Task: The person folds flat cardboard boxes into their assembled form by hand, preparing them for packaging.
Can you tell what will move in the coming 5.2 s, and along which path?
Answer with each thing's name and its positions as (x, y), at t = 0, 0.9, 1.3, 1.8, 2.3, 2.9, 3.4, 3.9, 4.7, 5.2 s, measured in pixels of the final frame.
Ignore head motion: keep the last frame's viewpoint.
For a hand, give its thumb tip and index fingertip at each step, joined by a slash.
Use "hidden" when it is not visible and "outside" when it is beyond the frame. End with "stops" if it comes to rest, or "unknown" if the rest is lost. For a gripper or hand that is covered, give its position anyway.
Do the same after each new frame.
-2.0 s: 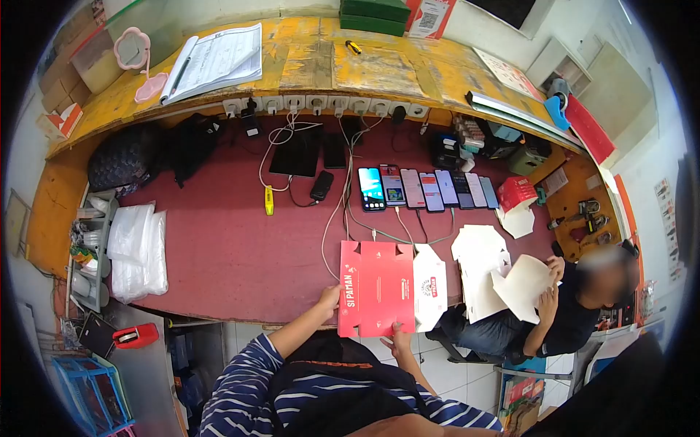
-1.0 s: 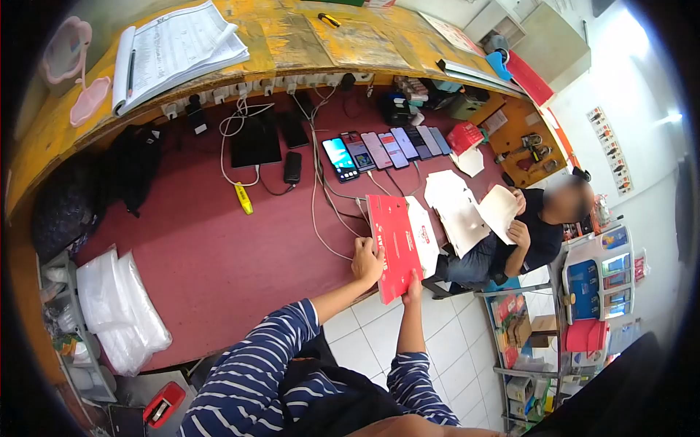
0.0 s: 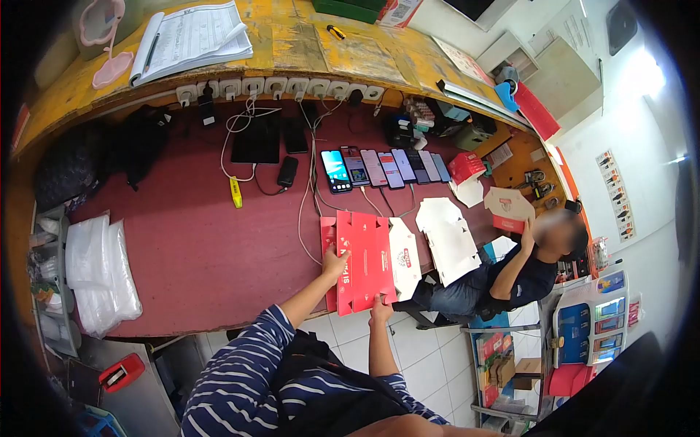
stack of red and white cardboard box blanks: (374, 260) (183, 263) (163, 282) (135, 253) stops
left hand: (348, 253)/(340, 248) (149, 216)/(151, 195) (137, 239)/(138, 211) (137, 254)/(133, 225) stops
right hand: (377, 294)/(383, 294) (225, 318)/(227, 314) (231, 360)/(208, 334) (134, 262)/(141, 251) (141, 252)/(144, 241) (140, 258)/(143, 248) (146, 249)/(137, 232) (137, 256)/(141, 249) stops

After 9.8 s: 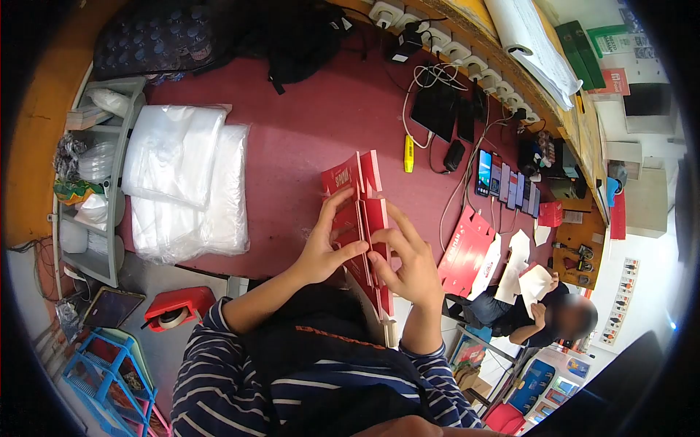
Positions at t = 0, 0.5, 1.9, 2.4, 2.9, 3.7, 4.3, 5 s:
stack of red and white cardboard box blanks: (364, 238) (362, 237) (387, 231) (409, 234) (351, 222) (353, 225) (349, 217) (348, 217)
left hand: (364, 246)/(351, 191) (367, 245)/(353, 191) (343, 206)/(328, 193) (354, 205)/(353, 187) (304, 233)/(292, 230) (326, 247)/(305, 231) (317, 253)/(302, 235) (316, 250)/(311, 240)
right hand: (373, 253)/(377, 242) (370, 253)/(376, 238) (390, 237)/(390, 209) (387, 219)/(391, 214) (311, 255)/(324, 249) (340, 260)/(361, 247) (354, 235)/(364, 223) (359, 272)/(363, 265)

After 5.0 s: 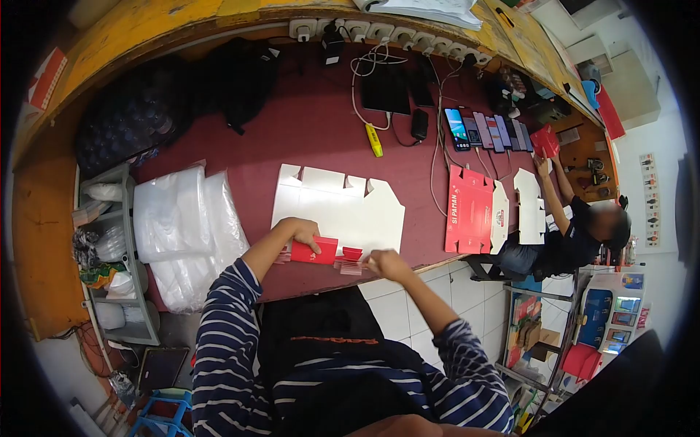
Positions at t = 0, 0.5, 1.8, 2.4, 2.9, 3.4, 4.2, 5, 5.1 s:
stack of red and white cardboard box blanks: (337, 216) (336, 216) (329, 223) (313, 217) (312, 210) (314, 217) stops
left hand: (317, 255)/(312, 248) (321, 263)/(316, 253) (259, 216)/(258, 206) (303, 269)/(299, 246) (311, 234)/(299, 229) (330, 247)/(316, 234) (313, 227)/(313, 221) (286, 270)/(286, 249) (294, 258)/(283, 248)
right hand: (365, 262)/(367, 254) (373, 233)/(381, 223) (354, 259)/(361, 252) (338, 254)/(343, 249) (325, 227)/(329, 215) (354, 234)/(367, 221) (364, 227)/(370, 216) (347, 254)/(346, 248) (348, 255)/(347, 248)

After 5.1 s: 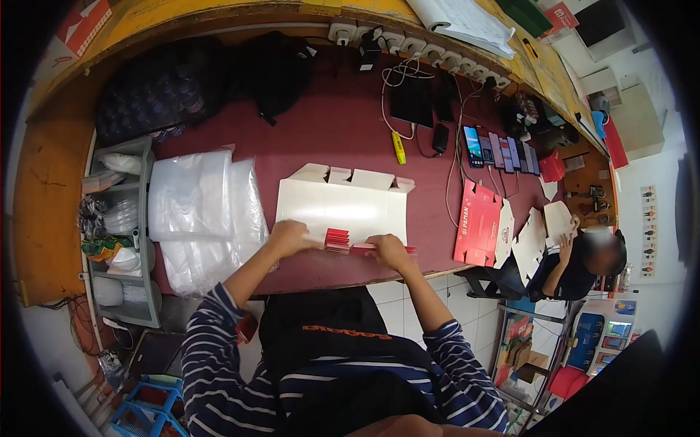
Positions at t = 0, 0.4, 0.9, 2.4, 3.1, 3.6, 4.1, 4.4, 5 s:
stack of red and white cardboard box blanks: (342, 211) (343, 210) (346, 217) (344, 215) (334, 208) (333, 215) (334, 230) (342, 214) (332, 208)
left hand: (316, 251)/(306, 240) (318, 225)/(308, 205) (372, 261)/(366, 237) (311, 270)/(297, 258) (314, 241)/(307, 230) (334, 259)/(317, 247) (334, 251)/(312, 260) (289, 224)/(297, 219) (297, 223)/(284, 223)
right hand: (369, 253)/(368, 246) (361, 254)/(357, 248) (385, 248)/(380, 241) (372, 276)/(375, 268) (333, 232)/(332, 217) (371, 242)/(354, 234) (379, 258)/(374, 242) (386, 238)/(385, 233) (364, 223)/(379, 238)

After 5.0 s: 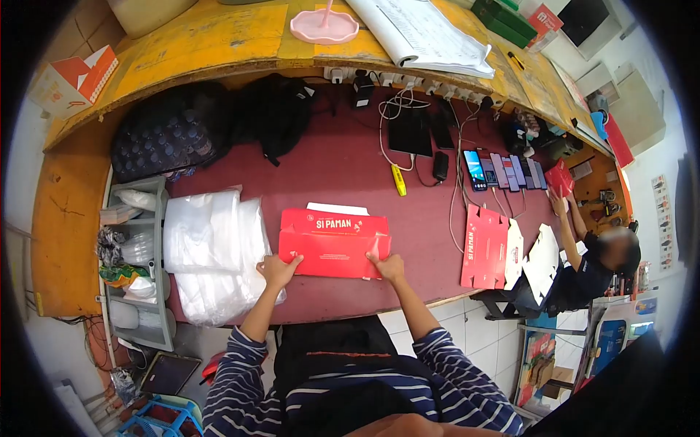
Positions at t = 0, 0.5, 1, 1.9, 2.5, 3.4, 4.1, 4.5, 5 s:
stack of red and white cardboard box blanks: (335, 243) (340, 229) (351, 207) (339, 204) (330, 204) (327, 202) (333, 209) (355, 253) (360, 243)
left hand: (302, 257)/(290, 257) (292, 219)/(286, 230) (314, 228)/(314, 198) (286, 166)/(293, 159) (269, 187)/(268, 184) (271, 191)/(269, 187) (284, 210)/(269, 190) (309, 232)/(297, 207) (350, 235)/(342, 218)
right hand: (367, 255)/(383, 269) (375, 273)/(379, 244) (381, 252)/(381, 247) (371, 252)/(357, 238) (386, 120)/(388, 111) (345, 124)/(346, 115) (388, 191)/(403, 178) (409, 212)/(424, 202) (412, 116)/(419, 110)

